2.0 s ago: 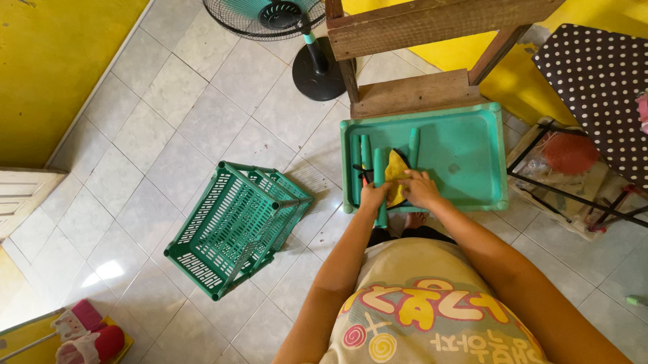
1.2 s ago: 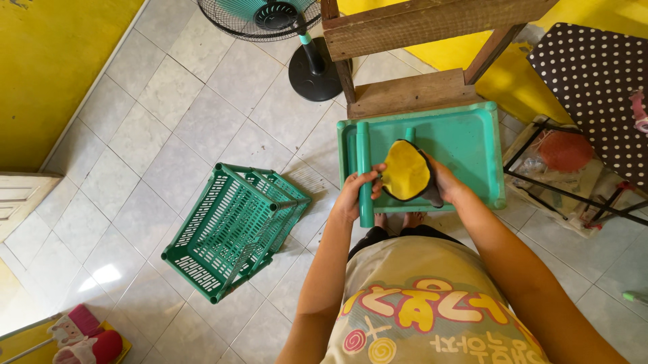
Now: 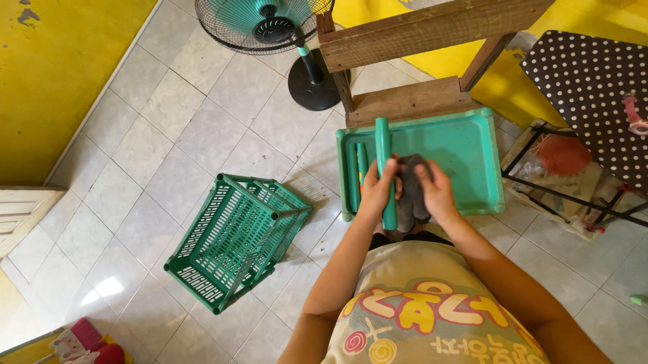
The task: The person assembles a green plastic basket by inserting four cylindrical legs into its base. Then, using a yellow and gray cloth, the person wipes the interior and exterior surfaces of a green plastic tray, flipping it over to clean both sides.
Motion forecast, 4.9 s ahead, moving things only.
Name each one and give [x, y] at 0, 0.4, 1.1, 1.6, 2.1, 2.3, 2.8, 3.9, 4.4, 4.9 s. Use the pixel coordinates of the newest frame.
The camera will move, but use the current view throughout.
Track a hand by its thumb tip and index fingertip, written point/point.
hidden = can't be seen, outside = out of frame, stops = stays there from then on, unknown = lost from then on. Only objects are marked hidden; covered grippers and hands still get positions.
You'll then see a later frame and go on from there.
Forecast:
yellow and gray cloth: [411, 190] [406, 182] [404, 173] [417, 219] [404, 204] [409, 204] [419, 191] [404, 164] [411, 161] [410, 166]
green cylindrical leg: [386, 172] [406, 166] [373, 162] [377, 177] [382, 170] [391, 158] stops
green cylindrical leg: [362, 167] [362, 167] [362, 167] [362, 167] [357, 177] [359, 176] [361, 173] [442, 146] [440, 156] [454, 147]
left hand: [394, 164]/[400, 162] [401, 168]/[402, 154] [394, 156]/[393, 154] [396, 178]/[400, 178] [379, 191]/[365, 183] [378, 193]/[363, 182] [370, 187]/[371, 190] [428, 185]/[407, 183] [422, 207]/[414, 209] [425, 210]/[411, 215]
right hand: [419, 166]/[411, 158] [408, 151]/[414, 130] [411, 148]/[403, 142] [400, 194]/[407, 187] [394, 189]/[413, 179] [396, 189]/[411, 178] [427, 169]/[416, 164] [427, 134]/[432, 128] [447, 127]/[438, 130] [445, 129]/[436, 138]

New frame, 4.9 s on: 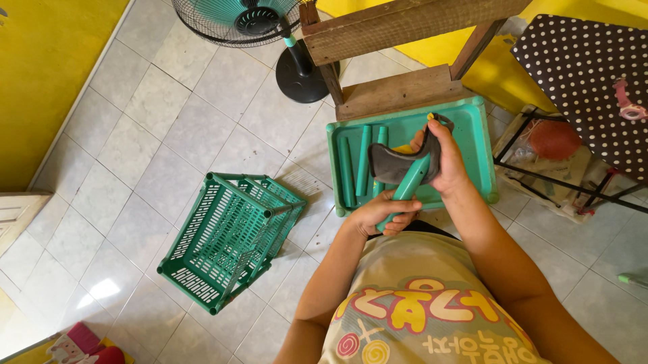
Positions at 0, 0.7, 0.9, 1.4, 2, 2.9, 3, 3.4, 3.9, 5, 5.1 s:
yellow and gray cloth: [401, 162] [394, 164] [401, 163] [400, 205] [411, 199] [414, 200] [415, 194] [421, 175] [386, 156] [405, 140] [404, 139]
green cylindrical leg: [408, 184] [408, 160] [402, 170] [342, 164] [371, 153] [370, 146] stops
green cylindrical leg: [345, 171] [345, 171] [345, 171] [345, 171] [345, 171] [345, 171] [354, 161] [347, 162] [395, 138] [398, 175] [398, 173]
left hand: [417, 206]/[404, 212] [398, 176]/[403, 182] [369, 141]/[364, 138] [354, 124]/[358, 126] [376, 163]/[365, 166] [363, 188]/[348, 180] [369, 189]/[352, 182] [364, 181]/[367, 187] [406, 188]/[403, 179] [399, 208]/[397, 196] [391, 204]/[382, 192]
right hand: [435, 123]/[426, 133] [408, 133]/[403, 138] [397, 145]/[394, 146] [377, 183]/[374, 180] [393, 181]/[412, 173] [403, 172]/[415, 170] [411, 169]/[418, 168] [436, 149]/[427, 150] [397, 140]/[403, 131] [420, 119]/[415, 120] [424, 115]/[415, 119]

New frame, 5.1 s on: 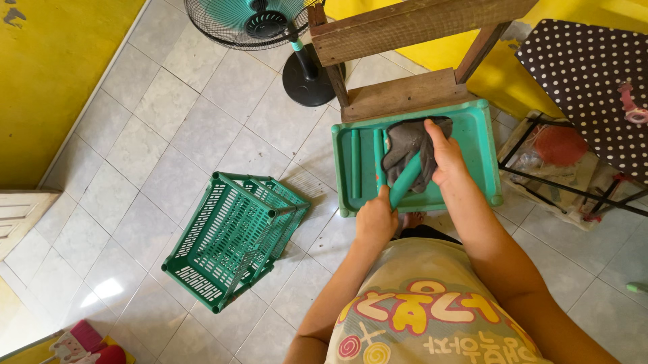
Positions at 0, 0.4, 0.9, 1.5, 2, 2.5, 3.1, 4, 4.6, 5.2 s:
yellow and gray cloth: [409, 145] [414, 142] [408, 151] [399, 192] [396, 198] [401, 210] [394, 211] [417, 204] [432, 198] [436, 185]
green cylindrical leg: [405, 180] [410, 185] [413, 159] [385, 181] [375, 172] [362, 164] [343, 164] [337, 173] [355, 167] [364, 172]
left hand: [394, 210]/[386, 198] [417, 219]/[406, 211] [409, 187]/[393, 184] [387, 144]/[390, 142] [384, 155]/[394, 158] [385, 159]/[394, 160] [366, 162]/[378, 162] [346, 158]/[359, 165] [377, 172]/[362, 175] [384, 174]/[373, 174]
right hand: [429, 121]/[421, 125] [442, 114]/[421, 109] [408, 145]/[407, 142] [395, 194]/[389, 174] [392, 181]/[389, 169] [390, 190]/[385, 178] [379, 194]/[375, 179] [399, 194]/[400, 183] [419, 185]/[433, 164] [396, 184]/[407, 175]

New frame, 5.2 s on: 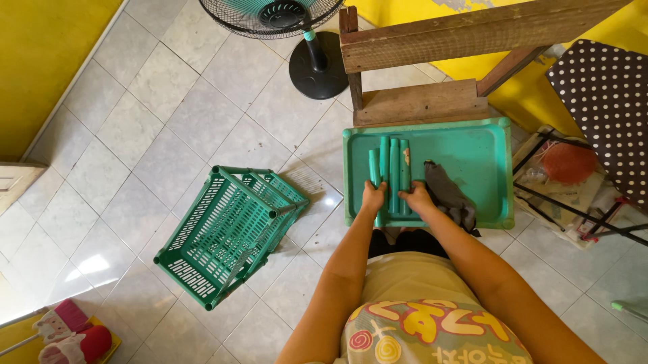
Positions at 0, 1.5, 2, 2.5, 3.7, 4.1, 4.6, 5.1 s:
green cylindrical leg: [394, 175] [315, 252] [247, 317] [181, 341] [155, 294] [162, 264] [158, 258] [144, 263]
green cylindrical leg: [405, 175] [329, 270] [267, 324] [227, 290] [208, 240] [222, 236] [236, 224] [241, 228]
green cylindrical leg: [384, 164] [303, 296] outside outside [110, 337] [120, 300] [113, 293] [95, 301]
green cylindrical leg: [376, 185] [308, 203] hidden hidden [207, 246] [205, 231] [203, 212] [200, 219]
left hand: [386, 179]/[375, 178] [345, 225]/[350, 215] [294, 267]/[297, 256] [248, 286]/[246, 276] [232, 257]/[238, 246] [232, 234]/[239, 224] [233, 234]/[239, 224] [226, 237]/[232, 227]
right hand: [397, 191]/[409, 181] [373, 219]/[367, 220] [329, 264]/[324, 251] [292, 231]/[296, 218] [244, 227]/[238, 215] [252, 227]/[245, 215] [260, 217]/[254, 213] [255, 223]/[245, 208]

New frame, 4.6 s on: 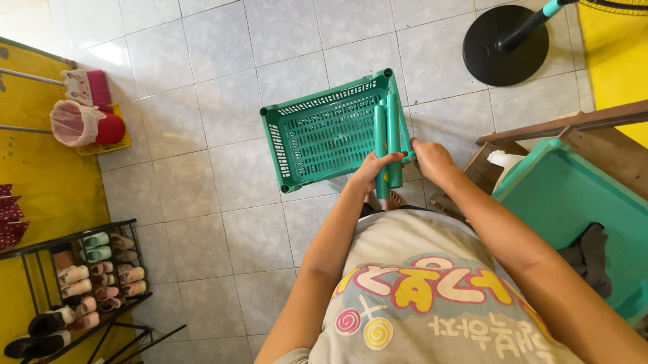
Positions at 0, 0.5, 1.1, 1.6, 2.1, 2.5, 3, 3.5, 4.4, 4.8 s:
green cylindrical leg: [394, 140] [392, 136] [381, 132] [352, 152] [342, 154] [308, 163] [299, 176] [278, 181] [277, 192] [278, 190]
green cylindrical leg: [381, 152] [379, 149] [351, 154] [341, 168] [335, 175] [297, 180] [260, 199] [261, 197] [259, 182] [265, 183]
green cylindrical leg: [385, 111] [383, 116] [357, 135] [336, 136] [303, 144] [278, 151] [261, 193] [260, 189] hidden hidden
left hand: [399, 156]/[402, 149] [397, 154]/[400, 147] [367, 151]/[367, 141] [349, 162]/[359, 150] [340, 169]/[356, 154] [299, 171]/[309, 158] [265, 189]/[272, 184] [267, 190]/[275, 185] [274, 189]/[272, 187] [278, 190]/[275, 186]
right hand: [420, 157]/[416, 149] [417, 161]/[421, 140] [404, 155]/[389, 151] [374, 170]/[374, 165] [356, 175]/[356, 166] [324, 166]/[317, 168] [307, 176]/[314, 168] [281, 182]/[285, 165] [278, 194]/[281, 183] [301, 186]/[293, 160]

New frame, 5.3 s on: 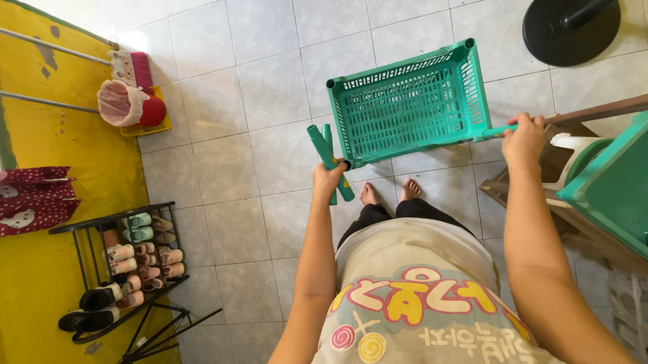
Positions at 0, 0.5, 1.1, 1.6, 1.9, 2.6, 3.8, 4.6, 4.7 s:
green cylindrical leg: [346, 165] [345, 199] hidden hidden hidden [356, 207] stops
green cylindrical leg: [501, 131] [495, 183] [517, 197] [517, 197] [517, 197] [517, 197] [517, 197] [517, 197] hidden
green cylindrical leg: [330, 162] [331, 192] [371, 151] [379, 142] [375, 113] [347, 117] [343, 127] [348, 105] [348, 105]
green cylindrical leg: [330, 157] [338, 170] [382, 143] [363, 157] [355, 177] [361, 184] [362, 187] [421, 138] [435, 138]
green plastic basket rack: [408, 106] [414, 142] [419, 154] stops
left hand: [344, 164]/[341, 161] [342, 201]/[341, 195] [391, 150]/[396, 139] [363, 142]/[368, 137] [354, 166]/[346, 164] [361, 177]/[352, 174] [365, 179]/[354, 174] [429, 138]/[417, 132] [437, 132]/[434, 132]
right hand: [507, 132]/[512, 123] [500, 188]/[506, 181] [411, 166]/[412, 160] [407, 144]/[411, 135] [386, 110]/[402, 98] [349, 119]/[349, 106] [341, 129]/[344, 114] [436, 158]/[441, 142] [455, 151]/[455, 143]

